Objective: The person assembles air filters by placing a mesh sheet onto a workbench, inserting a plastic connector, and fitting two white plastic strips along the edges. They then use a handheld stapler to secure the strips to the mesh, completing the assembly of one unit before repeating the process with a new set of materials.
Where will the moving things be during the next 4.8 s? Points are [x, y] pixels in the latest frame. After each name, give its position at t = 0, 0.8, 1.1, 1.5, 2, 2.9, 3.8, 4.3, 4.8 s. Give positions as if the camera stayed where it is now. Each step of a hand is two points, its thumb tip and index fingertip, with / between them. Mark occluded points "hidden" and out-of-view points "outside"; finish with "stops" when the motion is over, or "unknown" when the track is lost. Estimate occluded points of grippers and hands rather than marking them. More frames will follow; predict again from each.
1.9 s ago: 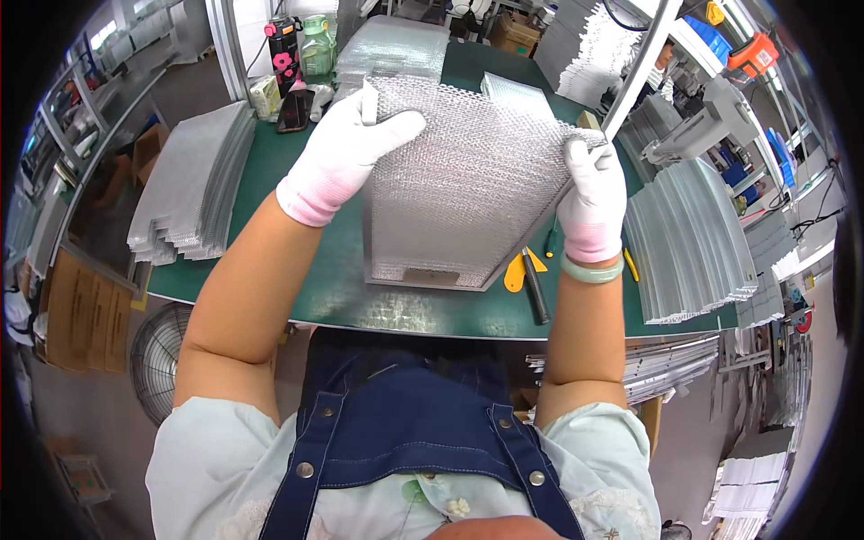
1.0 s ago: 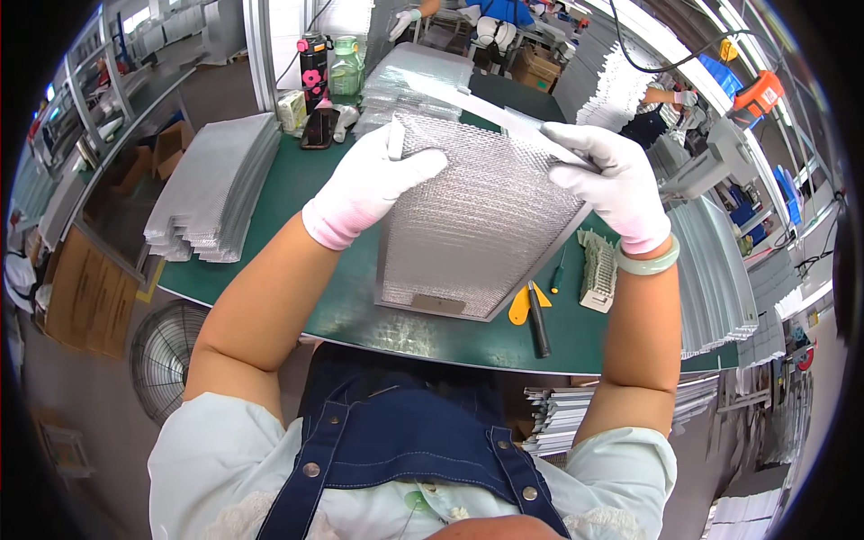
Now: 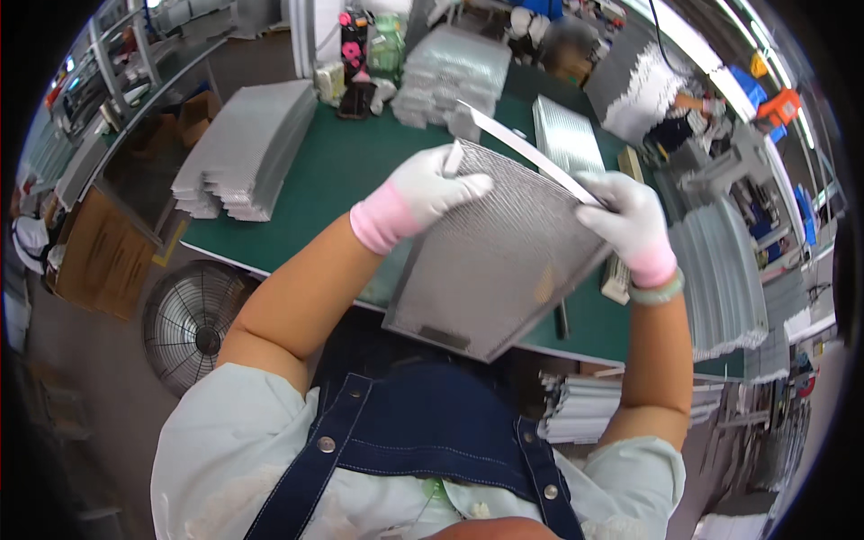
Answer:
metal-framed mesh filter: [486, 252] [477, 284] [484, 289] [495, 293] [493, 289] [480, 294] [470, 195] [486, 197] [479, 200]
small black-handled mallet: [562, 317] [562, 317] [562, 317] [562, 317] [562, 317] [562, 317] [562, 317] [558, 268] [570, 338]
left hand: [491, 183]/[502, 170] [507, 227]/[497, 208] [521, 231]/[511, 219] [550, 238]/[549, 213] [520, 219]/[508, 178] [493, 241]/[491, 212] [550, 294]/[540, 246] [540, 303]/[541, 269] [541, 301]/[535, 271]
right hand: [581, 217]/[576, 179] [546, 248]/[539, 221] [557, 259]/[550, 231] [557, 241]/[559, 226] [555, 241]/[556, 233] [536, 247]/[543, 233] [506, 302]/[510, 291] [553, 282]/[565, 284] [554, 350]/[561, 338]

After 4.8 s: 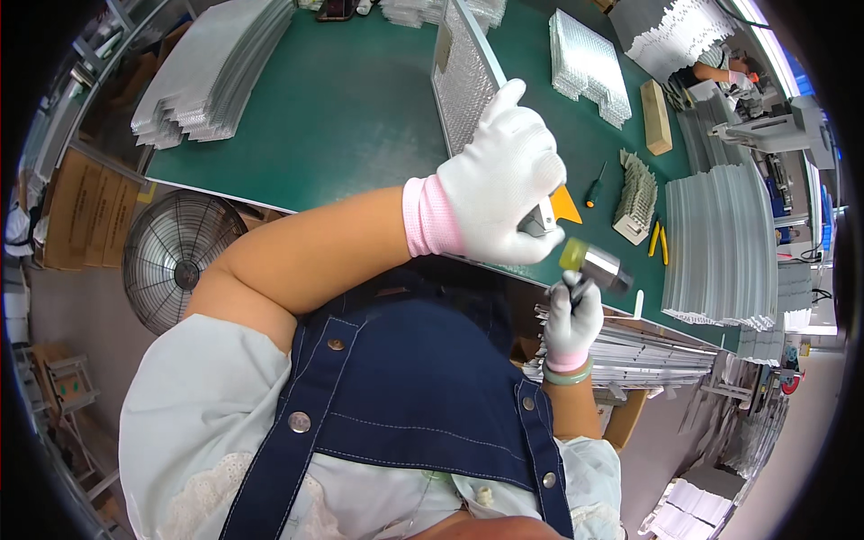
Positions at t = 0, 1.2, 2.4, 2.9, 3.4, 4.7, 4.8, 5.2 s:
metal-framed mesh filter: [473, 94] [463, 97] [467, 85] [487, 87] [487, 103] [487, 121] [489, 121] [472, 128]
small black-handled mallet: [581, 283] [612, 282] [578, 256] stops
orange electric screwdriver with gray screw feeder: [798, 130] [798, 130] [798, 130] [751, 47] [784, 182] [700, 96] [702, 97] [730, 138]
left hand: [549, 231]/[544, 192] [521, 236]/[523, 196] [518, 236]/[513, 199] [565, 231]/[558, 199] [581, 235]/[576, 190] [582, 230]/[576, 195] [587, 232]/[570, 196] [542, 263]/[530, 225]
right hand: [556, 288]/[565, 274] [605, 303]/[612, 267] [748, 163]/[753, 160] unknown

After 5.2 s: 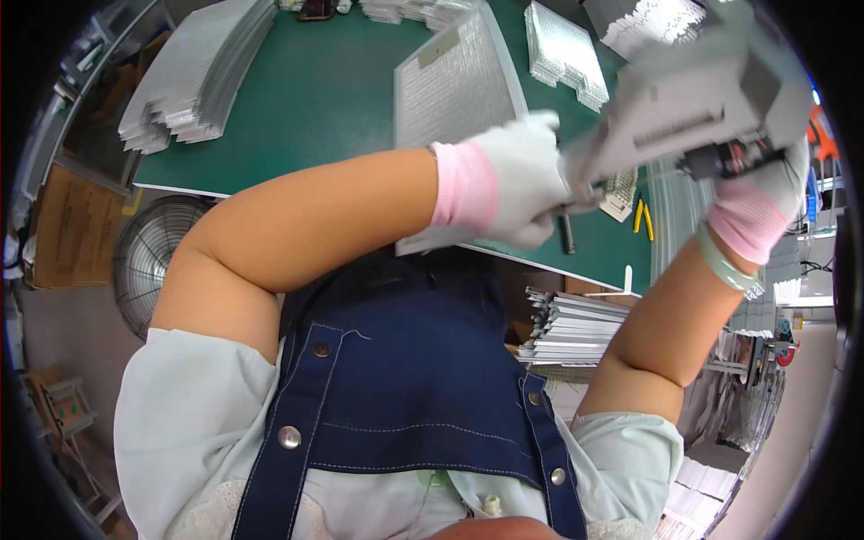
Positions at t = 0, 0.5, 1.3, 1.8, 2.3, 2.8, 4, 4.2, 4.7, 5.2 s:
metal-framed mesh filter: [459, 115] [428, 197] [535, 199] [518, 306] [531, 305] [536, 263] [521, 264] [517, 255] [370, 167] [373, 119]
small black-handled mallet: [567, 229] [567, 229] [567, 229] [567, 229] [567, 229] [567, 229] [567, 229] [567, 229] [567, 229] [554, 175]
orange electric screwdriver with gray screw feeder: [702, 108] [690, 162] [701, 177] [601, 136] [606, 139] hidden [661, 153] [625, 103] [725, 95] [742, 58]
left hand: [533, 239]/[519, 205] [425, 105]/[420, 91] [540, 113]/[538, 90] [464, 297]/[472, 289] [477, 295]/[495, 284] [526, 231]/[520, 219] [529, 238]/[522, 222] [520, 232]/[528, 215] [268, 173]/[279, 152] [292, 180]/[290, 161]
right hand: [778, 116]/[765, 86] [763, 169]/[760, 164] [744, 171]/[747, 183] [716, 113]/[712, 106] [726, 122]/[723, 112] unknown

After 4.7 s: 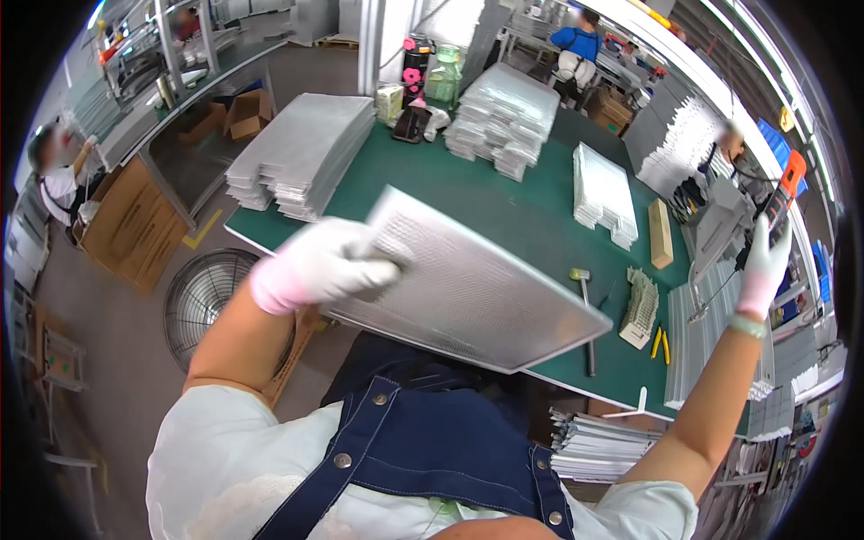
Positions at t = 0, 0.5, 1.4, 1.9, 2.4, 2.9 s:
metal-framed mesh filter: [459, 290] [453, 250] [486, 267] [500, 291] [571, 270] [818, 395]
small black-handled mallet: [587, 313] [585, 312] [579, 297] [586, 309] stops
orange electric screwdriver with gray screw feeder: [729, 219] [743, 176] stops
left hand: [388, 276]/[393, 262] [381, 282]/[381, 267] [466, 339]/[493, 306] [432, 349]/[422, 343] [487, 368]/[487, 368] [510, 368]/[523, 347]
right hand: [761, 220]/[772, 215] [585, 333]/[590, 329] [564, 317]/[577, 298] [526, 376]/[511, 357] [551, 407]/[556, 371] [751, 467]/[750, 453]

